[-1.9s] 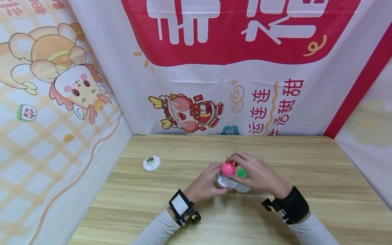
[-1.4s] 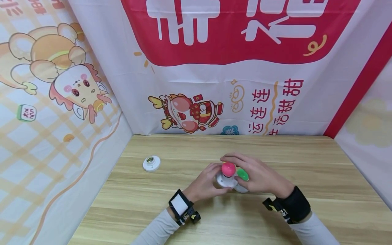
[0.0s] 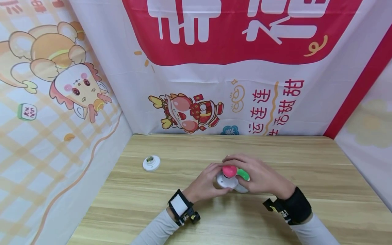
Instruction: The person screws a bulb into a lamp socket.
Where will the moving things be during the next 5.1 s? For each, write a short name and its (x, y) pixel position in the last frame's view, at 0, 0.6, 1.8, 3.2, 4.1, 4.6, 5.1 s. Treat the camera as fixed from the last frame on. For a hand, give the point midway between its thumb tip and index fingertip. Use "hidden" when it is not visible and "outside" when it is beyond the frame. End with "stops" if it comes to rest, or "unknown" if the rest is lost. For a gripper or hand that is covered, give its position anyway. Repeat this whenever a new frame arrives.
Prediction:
pink light bulb: (230, 171) (229, 170) (229, 170) (226, 167) (222, 173) stops
left hand: (228, 177) (228, 177) (228, 175) (225, 173) (218, 180) stops
right hand: (225, 171) (225, 173) (223, 172) (223, 169) (219, 173) stops

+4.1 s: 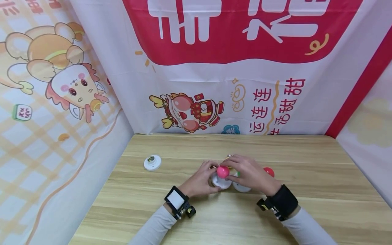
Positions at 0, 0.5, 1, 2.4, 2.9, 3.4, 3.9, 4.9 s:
left hand: (219, 180) (218, 181) (217, 180) (167, 158) (157, 159) stops
right hand: (220, 173) (218, 174) (219, 174) (228, 158) (225, 161) (224, 162) (224, 163) (227, 158)

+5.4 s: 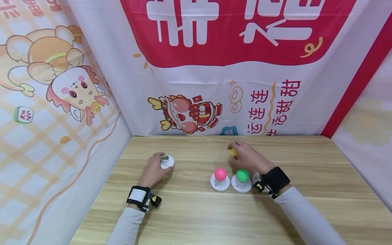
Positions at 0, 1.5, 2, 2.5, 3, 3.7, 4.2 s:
yellow light bulb: (233, 153) (235, 153) (232, 153) (231, 152) (227, 152) (227, 159) (228, 158)
white lamp socket: (166, 161) (195, 163) (202, 164) (213, 167) (221, 170) (224, 170) (224, 170)
left hand: (166, 160) (194, 163) (202, 165) (212, 167) (222, 169) (226, 167) (227, 166)

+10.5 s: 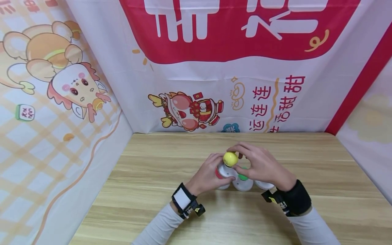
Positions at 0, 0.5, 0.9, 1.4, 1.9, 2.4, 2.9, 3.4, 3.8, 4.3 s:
yellow light bulb: (230, 159) (230, 160) (230, 159) (230, 159) (229, 157) (220, 156) (210, 158) (202, 164) (199, 169) (199, 170)
white lamp socket: (228, 171) (227, 171) (227, 171) (227, 170) (226, 169) (217, 167) (206, 168) (200, 174) (200, 178) (199, 180)
left hand: (230, 167) (229, 168) (229, 166) (229, 167) (228, 165) (219, 164) (207, 166) (200, 170) (199, 173) (199, 175)
right hand: (227, 160) (225, 160) (224, 160) (224, 161) (222, 159) (216, 157) (206, 160) (199, 165) (195, 169) (195, 170)

